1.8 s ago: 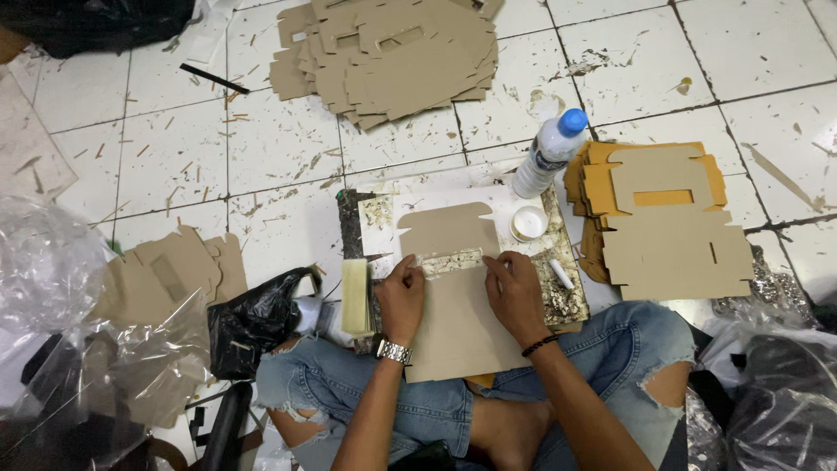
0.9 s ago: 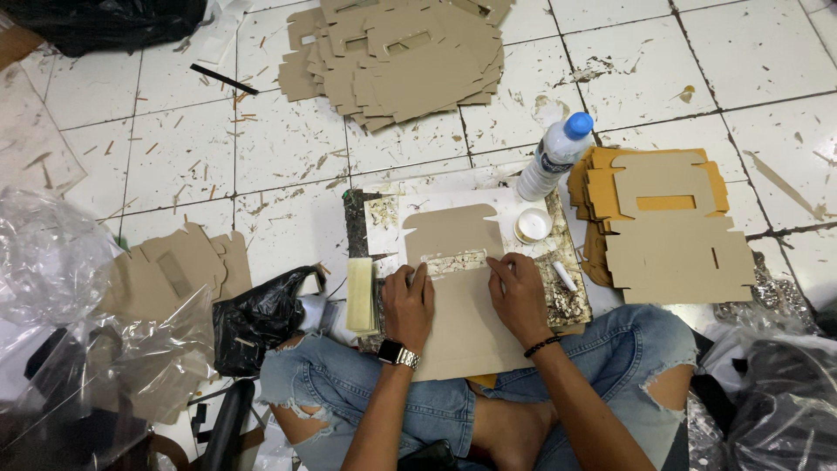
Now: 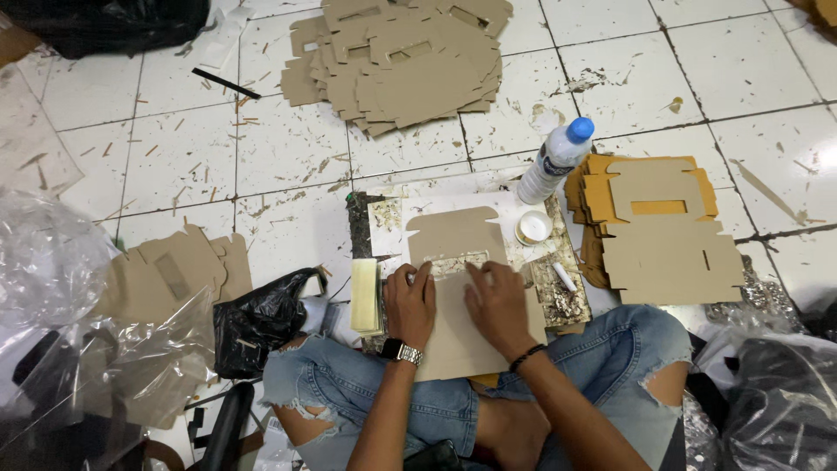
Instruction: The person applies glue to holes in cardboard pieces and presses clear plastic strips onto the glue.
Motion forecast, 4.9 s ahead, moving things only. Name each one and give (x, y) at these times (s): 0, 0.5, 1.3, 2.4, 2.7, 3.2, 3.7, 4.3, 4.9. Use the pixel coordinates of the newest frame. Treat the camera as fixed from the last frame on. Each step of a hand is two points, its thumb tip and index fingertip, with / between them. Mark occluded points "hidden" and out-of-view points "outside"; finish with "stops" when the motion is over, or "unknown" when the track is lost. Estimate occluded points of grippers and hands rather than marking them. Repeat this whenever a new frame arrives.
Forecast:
brown cardboard box blank with window: (460, 296) (460, 296) (460, 296) (460, 296) (467, 295) (467, 296) (469, 279) (448, 7) (430, 71)
clear plastic strip: (458, 264) (458, 264) (458, 264) (458, 264) (458, 261) (457, 263) (452, 240) outside (420, 54)
left hand: (430, 277)/(429, 264) (430, 277)/(431, 262) (430, 278)/(430, 261) (420, 277)/(421, 282) (437, 275)/(425, 284) (430, 290)/(420, 275) (296, 349)/(308, 372) (312, 348)/(326, 361) (308, 348)/(316, 362)
right hand: (471, 285)/(468, 267) (473, 281)/(480, 261) (478, 272)/(488, 254) (499, 371)/(489, 391) (500, 357)/(481, 370) (496, 360)/(480, 376) (495, 380)/(483, 401) (496, 73)/(483, 99) (613, 269)/(648, 247)

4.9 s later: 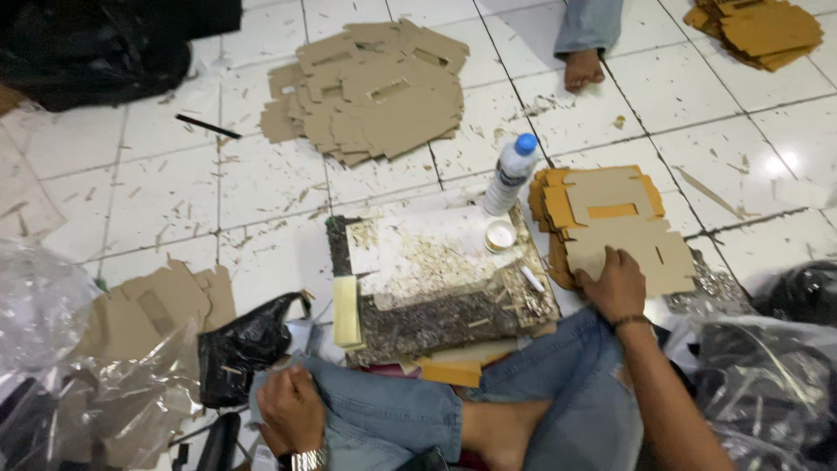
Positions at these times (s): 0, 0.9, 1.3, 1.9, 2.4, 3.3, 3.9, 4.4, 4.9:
brown cardboard box blank with window: (623, 234) (627, 334) (497, 347) (455, 334) (442, 317) stops
white glue applicator: (532, 279) (532, 279) (532, 279) (532, 279) (532, 279) (515, 231) (520, 234) (515, 245) (435, 275)
left hand: (294, 368)/(303, 382) (392, 370)/(398, 360) (404, 378)/(420, 366) (394, 375)/(390, 360) (396, 364)/(387, 349) (440, 335)/(408, 304) (413, 309)/(399, 285) (407, 301)/(399, 282) (401, 300)/(395, 281)
right hand: (578, 272)/(607, 250) (688, 415)/(674, 421) (479, 419)/(455, 409) (525, 351)/(530, 330) (528, 326)/(525, 324) (520, 235)/(517, 224) (541, 227)/(535, 243) (522, 255)/(526, 248) (442, 283)/(446, 272)

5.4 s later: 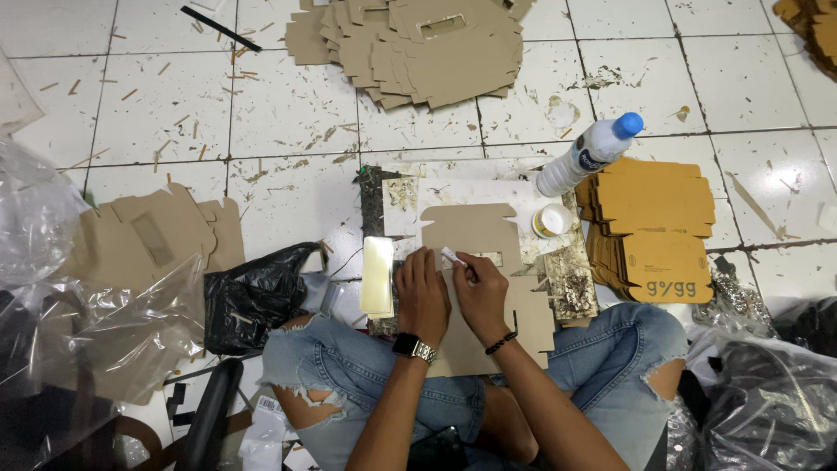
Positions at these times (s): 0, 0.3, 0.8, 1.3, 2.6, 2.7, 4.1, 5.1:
white glue applicator: (454, 258) (462, 258) (498, 256) (514, 259) (449, 257) (447, 258) (466, 271) (487, 274)
right hand: (458, 263)/(457, 254) (467, 263)/(465, 255) (502, 262)/(501, 254) (519, 265)/(517, 258) (450, 263)/(449, 257) (450, 263)/(448, 257) (472, 279)/(467, 276) (492, 284)/(489, 280)

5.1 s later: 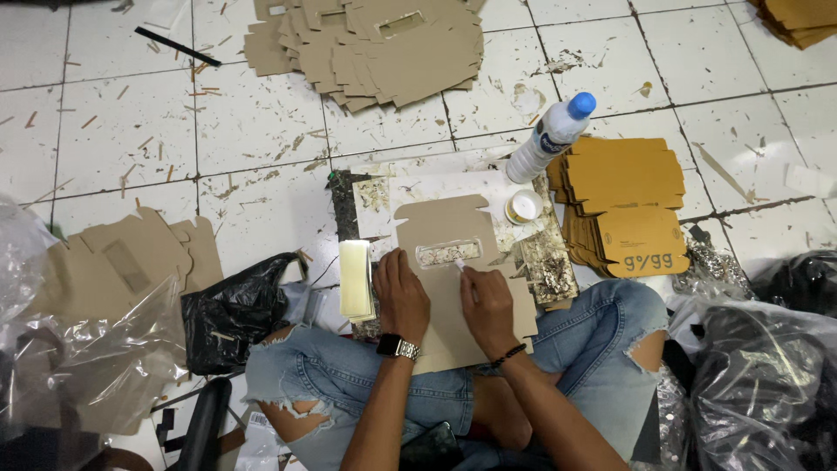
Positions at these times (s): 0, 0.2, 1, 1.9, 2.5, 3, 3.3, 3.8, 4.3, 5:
white glue applicator: (462, 266) (490, 261) (551, 252) stops
left hand: (408, 271)/(405, 253) (409, 272)/(405, 252) (385, 279)/(378, 266) (369, 292)/(340, 272) (443, 290)/(438, 269) (429, 262)/(430, 256) (427, 263)/(426, 257) (425, 262)/(424, 257) (425, 263)/(422, 257) (415, 264)/(411, 249)
right hand: (468, 275)/(464, 272) (492, 271)/(491, 268) (556, 262)/(557, 254) (563, 266)/(578, 251) (500, 263)/(504, 243) (506, 255)/(502, 241) (499, 255)/(493, 243) (493, 257)/(485, 246) stops

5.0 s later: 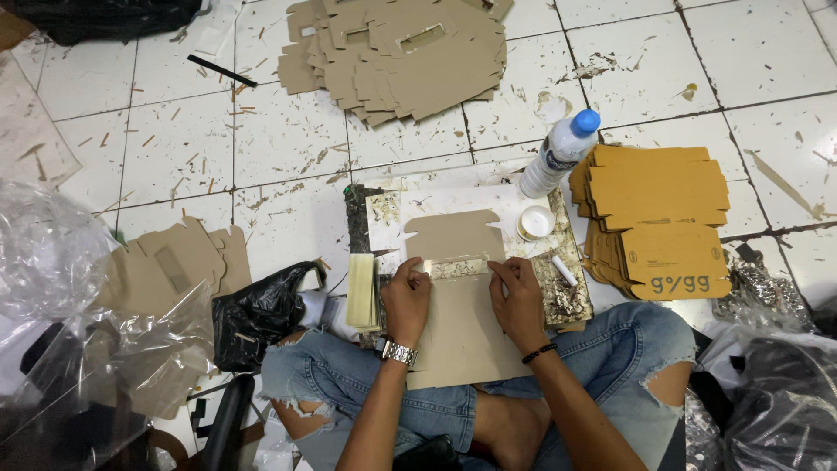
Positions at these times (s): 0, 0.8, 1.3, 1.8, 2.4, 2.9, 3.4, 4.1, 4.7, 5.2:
left hand: (422, 277)/(419, 262) (431, 287)/(430, 271) (430, 286)/(429, 269) (430, 287)/(433, 276) (425, 289)/(428, 275) (427, 288)/(429, 273) (430, 287)/(427, 266) stops
right hand: (498, 274)/(491, 265) (498, 274)/(491, 265) (497, 274)/(491, 265) (497, 275)/(490, 266) (499, 276)/(490, 268) (500, 276)/(491, 267) (496, 275)/(488, 260) (492, 273)/(485, 256) (466, 277)/(461, 263) (515, 290)/(518, 279)

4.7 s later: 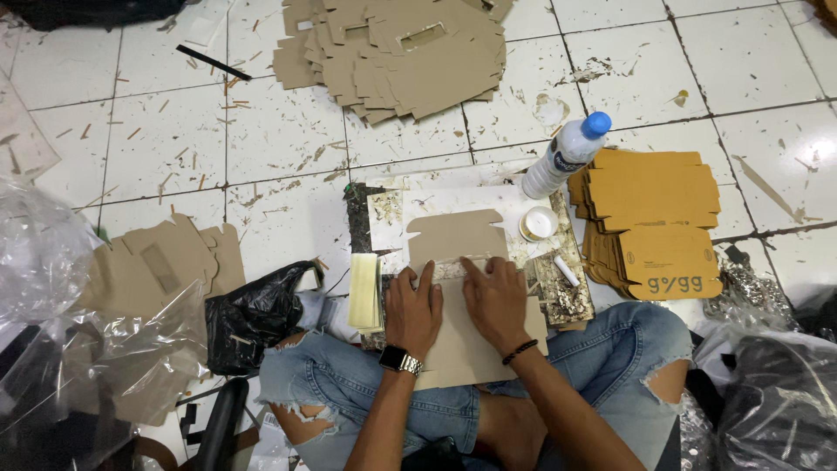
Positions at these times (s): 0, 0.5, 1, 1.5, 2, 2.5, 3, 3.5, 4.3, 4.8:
brown cardboard box blank with window: (463, 298) (463, 298) (468, 299) (452, 204) (400, 5) stops
clear plastic strip: (456, 268) (456, 268) (459, 265) (430, 149) outside stops
orange printed cardboard box blank: (659, 226) (659, 226) (659, 226) (659, 226) (659, 226) (659, 226) (663, 220) (793, 196) hidden hidden
left hand: (439, 287)/(432, 264) (434, 291)/(430, 262) (423, 299)/(419, 290) (293, 357)/(307, 372) (312, 341)/(314, 338) (315, 334)/(315, 329) (318, 332)/(320, 333) (308, 339)/(308, 339) (315, 338)/(314, 330) (319, 341)/(323, 333)
right hand: (469, 278)/(464, 265) (519, 292)/(522, 281) (504, 372)/(496, 374) (514, 317)/(483, 359) (455, 162)/(442, 196) (653, 278)/(655, 269) (623, 263)/(650, 249) (791, 274)/(790, 263) (611, 288)/(666, 255) (627, 283)/(660, 274)

